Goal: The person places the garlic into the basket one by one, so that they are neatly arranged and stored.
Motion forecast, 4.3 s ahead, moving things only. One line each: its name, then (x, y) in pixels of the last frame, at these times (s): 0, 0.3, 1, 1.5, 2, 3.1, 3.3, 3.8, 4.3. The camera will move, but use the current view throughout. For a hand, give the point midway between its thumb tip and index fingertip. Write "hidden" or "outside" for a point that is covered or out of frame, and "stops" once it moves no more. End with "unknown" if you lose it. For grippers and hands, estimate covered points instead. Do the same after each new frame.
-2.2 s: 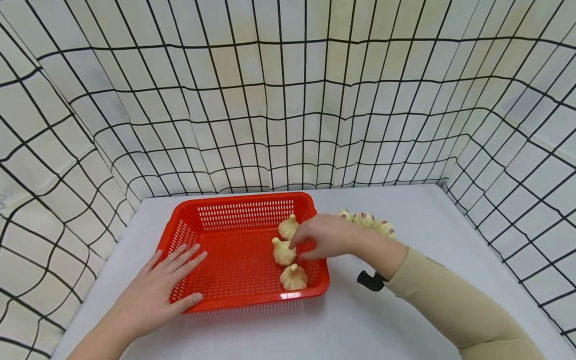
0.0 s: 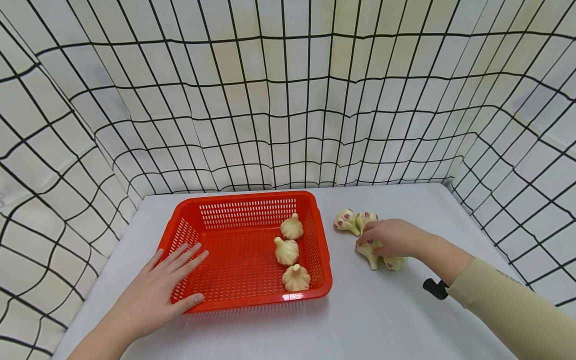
garlic bulb: (368, 251) (367, 252) (358, 258) (352, 265) (354, 262) (352, 255) stops
right hand: (354, 250) (353, 251) (343, 257) (339, 264) (339, 260) (342, 254) (342, 253) (343, 252) (338, 257)

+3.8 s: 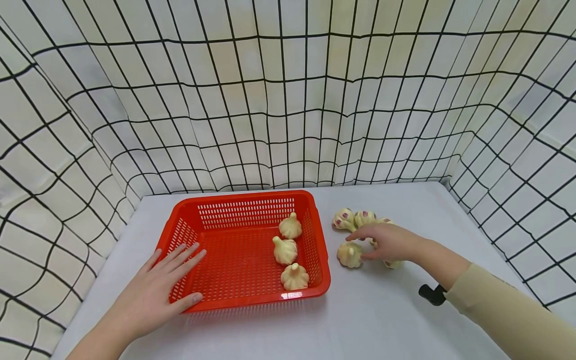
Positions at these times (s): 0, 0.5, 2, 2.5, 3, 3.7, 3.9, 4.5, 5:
garlic bulb: (349, 255) (348, 257) (345, 225) (313, 211) (281, 211) (264, 219) (265, 223) (267, 230) (267, 229)
right hand: (342, 251) (337, 255) (334, 217) (303, 201) (268, 201) (250, 209) (249, 213) (253, 222) (257, 220)

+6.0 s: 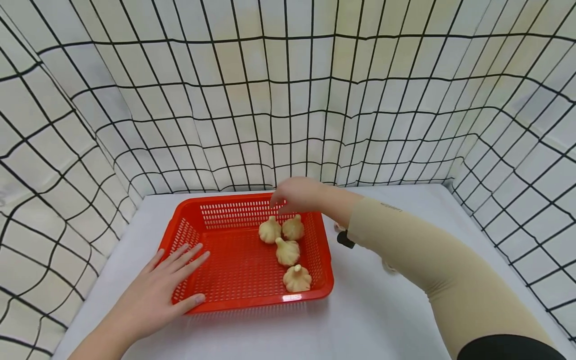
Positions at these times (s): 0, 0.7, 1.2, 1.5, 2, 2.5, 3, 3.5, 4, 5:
garlic bulb: (388, 266) (388, 266) (388, 266) (388, 266) (388, 266) (392, 259) (390, 258) (388, 258) (378, 257) (377, 257)
right hand: (265, 211) (296, 209) (323, 223) (342, 234) (369, 246) (377, 252) (376, 257) (373, 257) (364, 253) (364, 255)

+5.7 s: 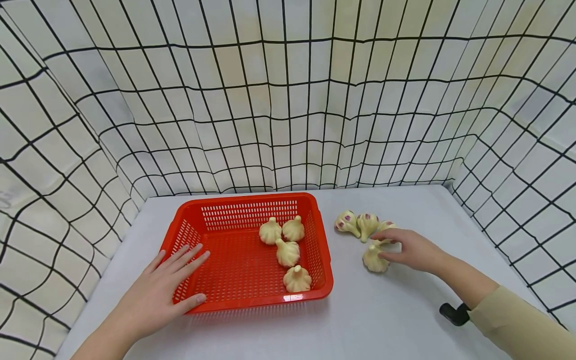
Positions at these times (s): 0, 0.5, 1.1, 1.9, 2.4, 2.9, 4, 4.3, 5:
garlic bulb: (375, 259) (375, 259) (376, 259) (365, 236) (339, 217) (305, 212) (260, 239) (261, 245) (266, 253)
right hand: (362, 248) (358, 251) (359, 250) (352, 229) (327, 208) (293, 202) (246, 228) (247, 236) (256, 243)

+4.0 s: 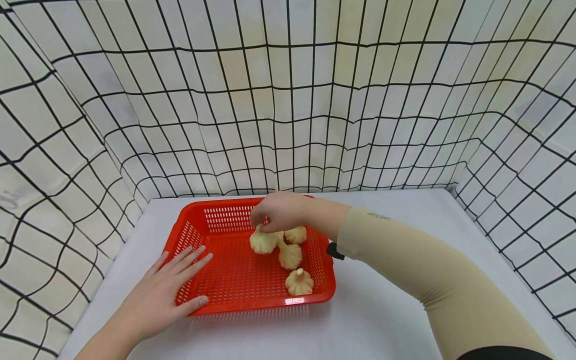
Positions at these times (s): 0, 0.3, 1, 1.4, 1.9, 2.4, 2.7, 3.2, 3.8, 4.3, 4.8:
garlic bulb: (263, 241) (264, 247) (269, 256) stops
right hand: (248, 230) (250, 238) (258, 245) (262, 246) (264, 244) (261, 242) (263, 237) (279, 223) (315, 225) (349, 231) (368, 233)

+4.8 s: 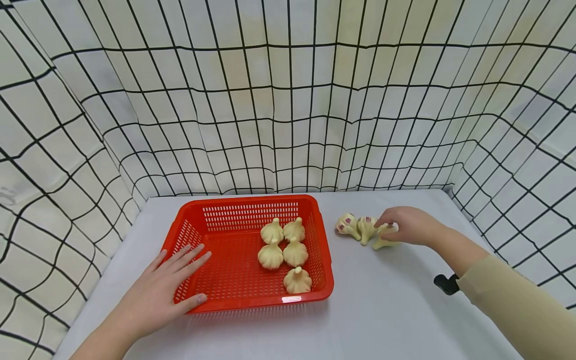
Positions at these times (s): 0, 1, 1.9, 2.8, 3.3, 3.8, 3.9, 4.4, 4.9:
garlic bulb: (386, 236) (388, 237) (382, 248) (380, 258) stops
right hand: (366, 233) (373, 237) (367, 247) (368, 253) (369, 253) (367, 246) stops

